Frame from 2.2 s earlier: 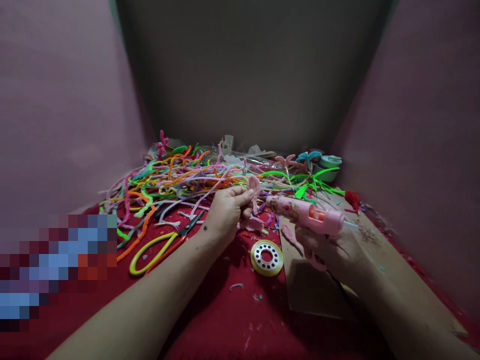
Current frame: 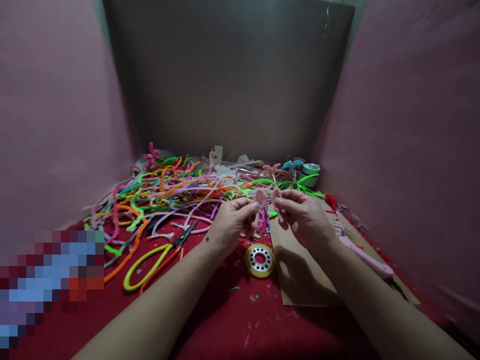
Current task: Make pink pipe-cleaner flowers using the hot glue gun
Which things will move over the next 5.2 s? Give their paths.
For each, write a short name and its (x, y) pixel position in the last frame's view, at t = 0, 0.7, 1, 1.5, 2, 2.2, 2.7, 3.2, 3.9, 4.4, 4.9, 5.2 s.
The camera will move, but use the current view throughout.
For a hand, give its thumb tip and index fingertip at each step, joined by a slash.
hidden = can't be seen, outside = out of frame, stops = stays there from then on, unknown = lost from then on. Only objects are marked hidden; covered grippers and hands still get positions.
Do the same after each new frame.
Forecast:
pink pipe-cleaner petal: (260, 199) (267, 205) (266, 205) (266, 205) (266, 206) (266, 205) (265, 206) (263, 205) (267, 206) (265, 211) stops
pink pipe-cleaner petal: (277, 198) (276, 205) (275, 205) (273, 206) (272, 206) (272, 205) (270, 204) (269, 204) hidden hidden hidden hidden
left hand: (260, 203)/(260, 213) (269, 209)/(265, 220) (269, 211)/(267, 219) (268, 214)/(267, 221) (267, 214)/(266, 223) (267, 214)/(265, 224) (264, 213)/(264, 222) (265, 213)/(264, 221) (267, 210)/(265, 218) (265, 208)/(263, 195) (264, 211)/(267, 214) (262, 210)/(265, 212)
right hand: (275, 199)/(275, 200) (276, 203)/(276, 210) (274, 204)/(277, 211) (274, 206)/(278, 214) (272, 205)/(276, 214) (272, 205)/(276, 213) (271, 205)/(270, 211) (269, 206)/(266, 208) (263, 215)/(263, 227) (269, 221)/(269, 234) (268, 222)/(264, 233) (267, 217)/(268, 235)

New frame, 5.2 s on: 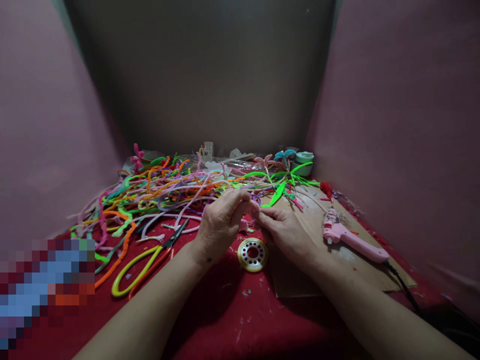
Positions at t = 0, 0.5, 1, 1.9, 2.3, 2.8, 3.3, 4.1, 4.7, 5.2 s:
pink pipe-cleaner petal: (253, 207) (256, 210) (256, 209) (255, 205) (253, 207) (255, 210) (258, 202) (260, 201) (259, 199) (256, 205)
left hand: (248, 205)/(251, 207) (250, 207)/(254, 211) (251, 207)/(255, 209) (249, 206)/(250, 207) (248, 206)/(251, 207) (251, 208)/(253, 211) (252, 207)/(247, 185) (253, 208)/(252, 207) (253, 202)/(241, 189) (252, 204)/(252, 199)
right hand: (253, 211)/(256, 230) (255, 218)/(257, 228) (257, 216)/(262, 228) (259, 207)/(259, 212) (256, 214)/(251, 222) (256, 217)/(263, 231) (265, 205)/(258, 207) (269, 204)/(259, 207) (266, 205)/(261, 213) (258, 216)/(266, 226)

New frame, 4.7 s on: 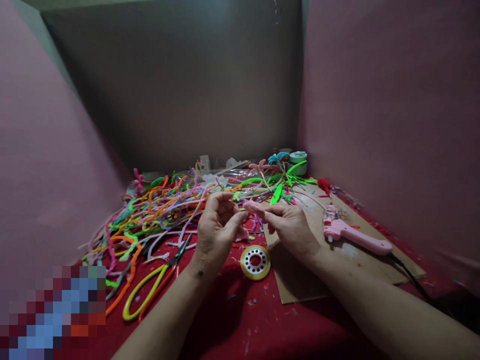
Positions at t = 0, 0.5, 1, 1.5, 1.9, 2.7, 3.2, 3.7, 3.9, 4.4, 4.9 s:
pink pipe-cleaner petal: (253, 207) (250, 214) (248, 215) (249, 216) (250, 208) (247, 212) (248, 209) stops
left hand: (246, 212)/(233, 200) (246, 213)/(246, 209) (243, 212)/(244, 214) (247, 213)/(242, 206) (258, 218)/(254, 222) (255, 222)/(256, 227) (257, 220)/(252, 228) (255, 218)/(251, 222) (253, 217)/(251, 220) (255, 218)/(256, 224) (257, 221)/(258, 220)
right hand: (260, 212)/(257, 221) (254, 224)/(263, 234) (254, 221)/(258, 223) (251, 225)/(259, 226) (253, 214)/(260, 221) (251, 216)/(259, 226) (250, 220)/(256, 225) (252, 223)/(257, 231) (250, 225)/(255, 231) (252, 223)/(253, 225) (251, 228)/(252, 225)

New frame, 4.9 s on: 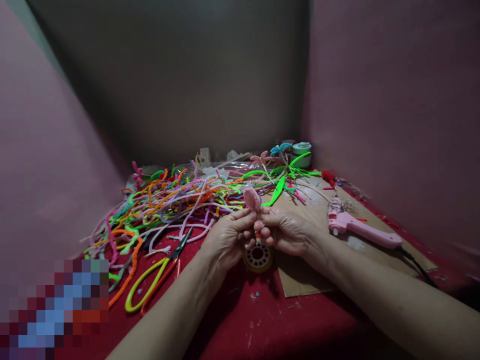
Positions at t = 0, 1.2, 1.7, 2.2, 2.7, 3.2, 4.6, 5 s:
pink hot glue gun: (359, 227) (359, 227) (359, 227) (359, 227) (359, 227) (347, 222) (259, 196) (261, 193)
pink pipe-cleaner petal: (252, 199) (258, 207) (260, 206) (254, 203) (252, 202) (247, 197) (215, 190) (218, 194)
left hand: (259, 214)/(260, 213) (262, 215)/(259, 225) (265, 222)/(261, 229) (261, 217)/(256, 229) (259, 214)/(255, 223) (253, 209)/(250, 215) (223, 199)/(219, 211) (225, 199)/(221, 212)
right hand: (253, 221)/(254, 217) (261, 205)/(259, 199) (263, 203)/(261, 198) (263, 202)/(261, 196) (268, 193)/(268, 197) (365, 231)/(350, 213) (257, 210)/(251, 210) (262, 205)/(265, 219)

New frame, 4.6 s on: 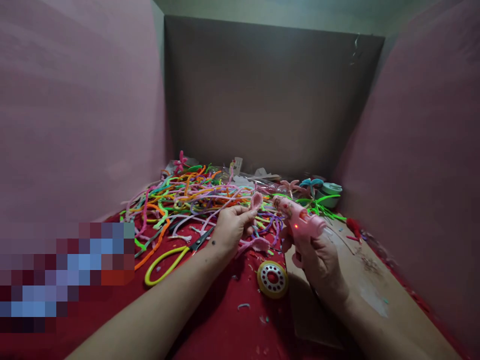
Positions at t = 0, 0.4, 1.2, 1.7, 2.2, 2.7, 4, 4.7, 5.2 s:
right hand: (295, 233)/(285, 231) (298, 230)/(294, 244) (298, 231)/(292, 245) (296, 231)/(294, 248) (296, 231)/(292, 248) (297, 231)/(293, 247) (296, 231)/(293, 250) stops

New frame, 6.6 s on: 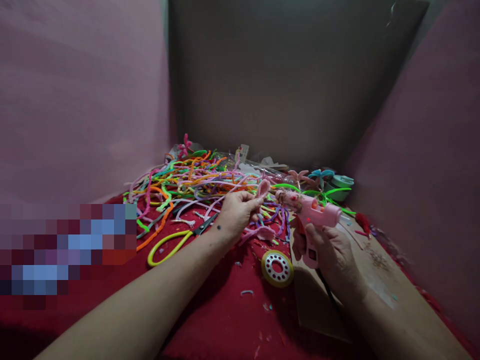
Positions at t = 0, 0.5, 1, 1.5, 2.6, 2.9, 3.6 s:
pink pipe-cleaner petal: (263, 188) (262, 188) (262, 187) (262, 188) (263, 187) (265, 191) (268, 197)
right hand: (305, 226)/(302, 249) (305, 227)/(302, 250) (305, 226)/(303, 251) (301, 227)/(302, 250) (301, 228)/(302, 251) (310, 223)/(306, 245) (312, 220)/(311, 242)

